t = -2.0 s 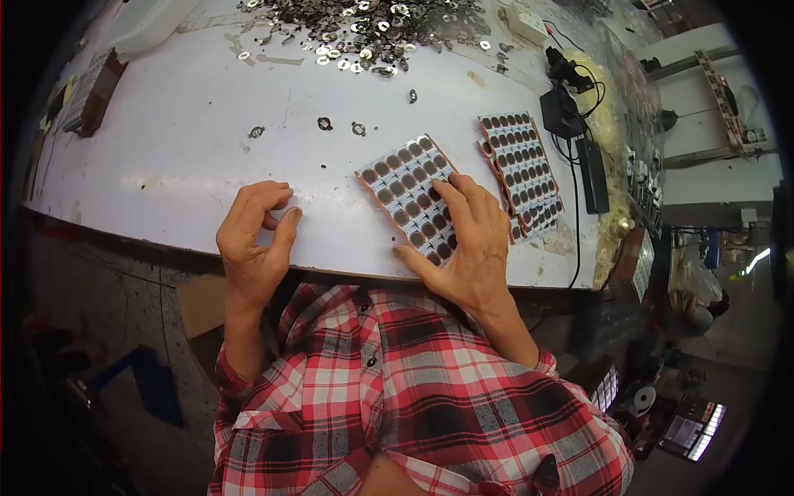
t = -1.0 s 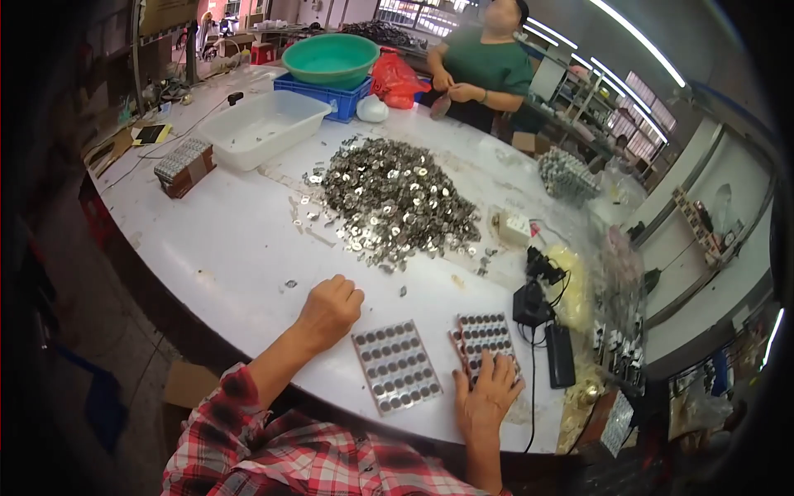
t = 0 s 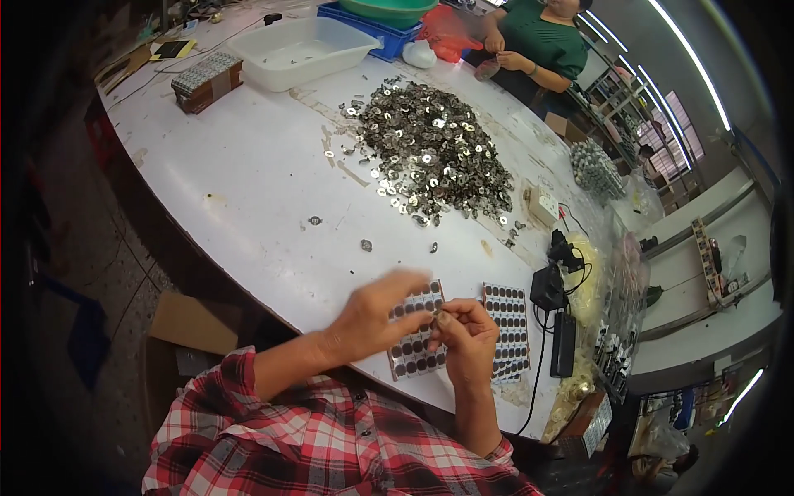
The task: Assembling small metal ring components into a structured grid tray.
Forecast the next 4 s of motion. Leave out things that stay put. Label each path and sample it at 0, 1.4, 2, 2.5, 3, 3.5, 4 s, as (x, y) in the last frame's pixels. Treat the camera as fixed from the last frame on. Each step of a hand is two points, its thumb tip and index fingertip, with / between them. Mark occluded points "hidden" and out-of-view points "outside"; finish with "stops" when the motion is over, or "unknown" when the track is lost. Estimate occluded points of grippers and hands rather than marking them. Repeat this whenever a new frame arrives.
small metal ring: (438, 312) (392, 295) (384, 296) (377, 294) stops
small metal ring: (366, 246) (366, 246) (366, 246) (366, 246) (384, 265) (405, 287) (408, 297)
left hand: (418, 308)/(422, 275) (402, 382)/(401, 360) (405, 379)/(397, 369) (407, 378)/(400, 363) (407, 390)/(405, 359) (384, 308)/(382, 287) (401, 303)/(401, 287)
right hand: (442, 314)/(444, 306) (402, 302)/(406, 292) (401, 305)/(401, 294) (396, 303)/(392, 294) (385, 245)/(370, 234) (419, 284)/(414, 280) (421, 291)/(414, 283)

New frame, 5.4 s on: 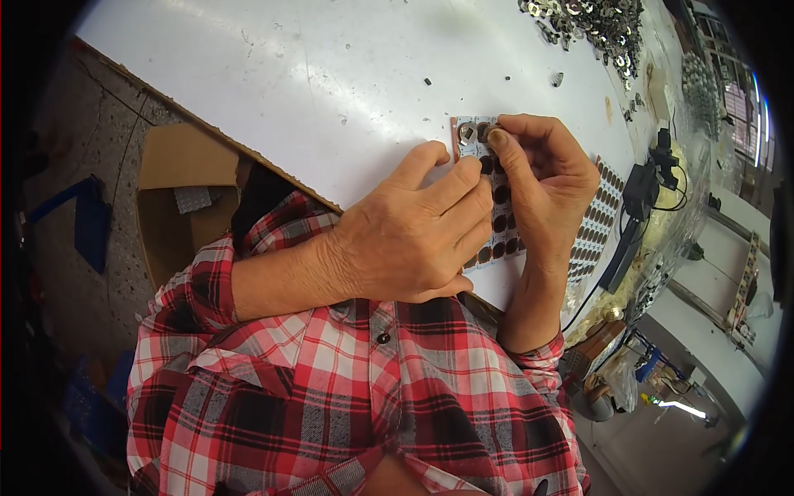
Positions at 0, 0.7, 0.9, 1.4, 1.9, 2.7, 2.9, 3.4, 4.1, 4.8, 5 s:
small metal ring: outside outside outside outside (519, 147) (500, 132) (500, 134) (486, 137) hidden hidden hidden
left hand: (456, 277)/(469, 215) (462, 269)/(464, 220) (471, 239)/(464, 190) outside (512, 146)/(502, 162) (457, 276)/(479, 204) (457, 276)/(478, 206) (465, 275)/(477, 208) (463, 246)/(479, 190) (449, 220)/(474, 172) (450, 222)/(480, 177)
right hand: (496, 134)/(503, 121) (496, 142)/(495, 129) (496, 144)/(505, 117) (509, 134)/(511, 118) (537, 157)/(519, 127) (506, 140)/(511, 123) (505, 141)/(508, 126) (501, 146)/(499, 131) (483, 123)/(489, 116) (467, 93)/(468, 86) (474, 96)/(476, 86)

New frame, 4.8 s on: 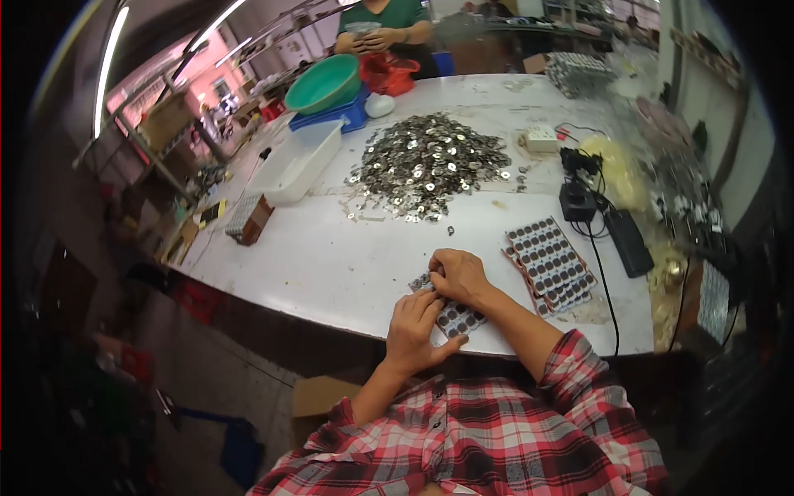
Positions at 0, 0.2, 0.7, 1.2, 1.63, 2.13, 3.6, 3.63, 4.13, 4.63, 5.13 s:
left hand: (460, 334)/(442, 301) (463, 336)/(450, 301) (391, 291)/(395, 303) (256, 97)/(312, 79) (268, 113)/(330, 92) (350, 80)/(348, 86) (382, 54)/(382, 59) (379, 55)/(379, 60) (355, 135)/(367, 128) (458, 287)/(472, 305) (485, 342)/(488, 330)
right hand: (434, 274)/(436, 271) (440, 273)/(440, 268) (442, 277)/(443, 270) (445, 282)/(450, 277) (443, 280)/(447, 273) (442, 285)/(445, 277) (444, 291)/(446, 282) (443, 290)/(445, 282) (448, 287)/(450, 283) (452, 265)/(453, 263) (475, 233)/(473, 238)

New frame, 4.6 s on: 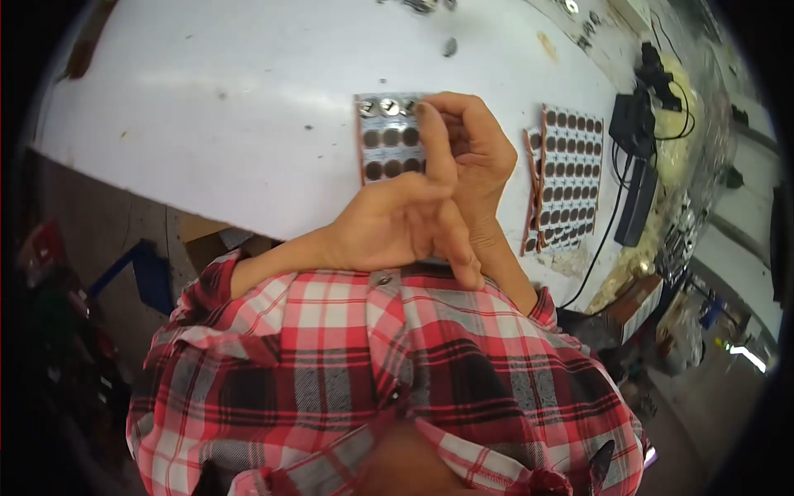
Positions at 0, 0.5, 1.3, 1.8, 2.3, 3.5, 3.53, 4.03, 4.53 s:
small olive-green oval fruit: hidden (471, 279) (510, 242) (486, 237) hidden hidden hidden hidden hidden
left hand: (437, 181)/(464, 255) (448, 264)/(460, 256) (471, 273)/(507, 246) (469, 261)/(497, 197) (488, 251)/(515, 258) outside/(530, 493) outside/(531, 495) outside outside
right hand: (428, 109)/(431, 105) (501, 80)/(488, 81) (496, 77)/(490, 78) (532, 74)/(520, 68) (603, 79)/(588, 63) (541, 32)/(533, 26) (535, 33)/(527, 27) (528, 37)/(521, 39) (476, 29)/(468, 30)

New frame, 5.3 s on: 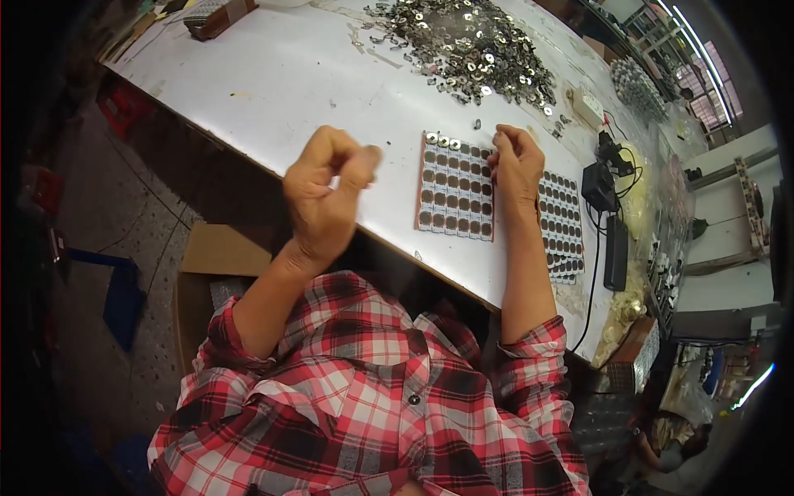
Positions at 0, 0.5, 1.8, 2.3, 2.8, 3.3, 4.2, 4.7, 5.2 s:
small metal ring: (476, 124) (486, 140) hidden hidden hidden hidden hidden hidden hidden
left hand: (370, 156)/(360, 174) (392, 171)/(369, 182) (378, 194)/(359, 200) (387, 176)/(368, 182) (350, 193)/(381, 206) (431, 292)/(451, 343) (262, 260)/(275, 261) (220, 266)/(240, 252) (305, 308)/(311, 305)
right hand: (498, 134)/(494, 130) (485, 140)/(486, 137) (482, 168)/(480, 160) (482, 155)/(482, 149) (483, 157)/(481, 149) (483, 153)/(484, 147) (504, 143)/(504, 138) (509, 137)/(509, 128) (514, 131)/(514, 122)

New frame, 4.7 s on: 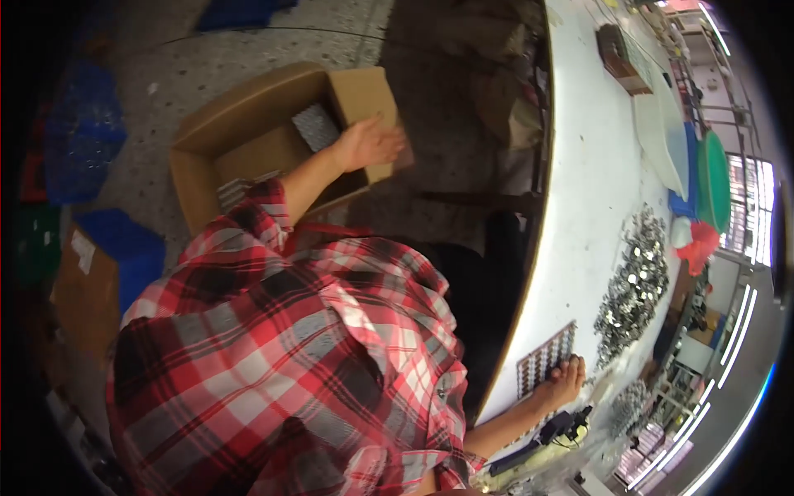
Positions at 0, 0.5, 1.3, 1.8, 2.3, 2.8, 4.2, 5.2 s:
left hand: (372, 119)/(394, 137) (369, 234)/(377, 242) (391, 194)/(383, 198) (432, 288)/(414, 272) (571, 290)/(565, 283) (574, 269)/(569, 264) (568, 267)/(568, 258) (512, 358)/(562, 335)
right hand: (576, 361)/(581, 356) (581, 362)/(587, 358) (564, 351)/(568, 349) (561, 350)/(563, 349) (557, 347)/(559, 345) (563, 328)/(565, 325) (579, 356)/(578, 357) (558, 381)/(561, 377)

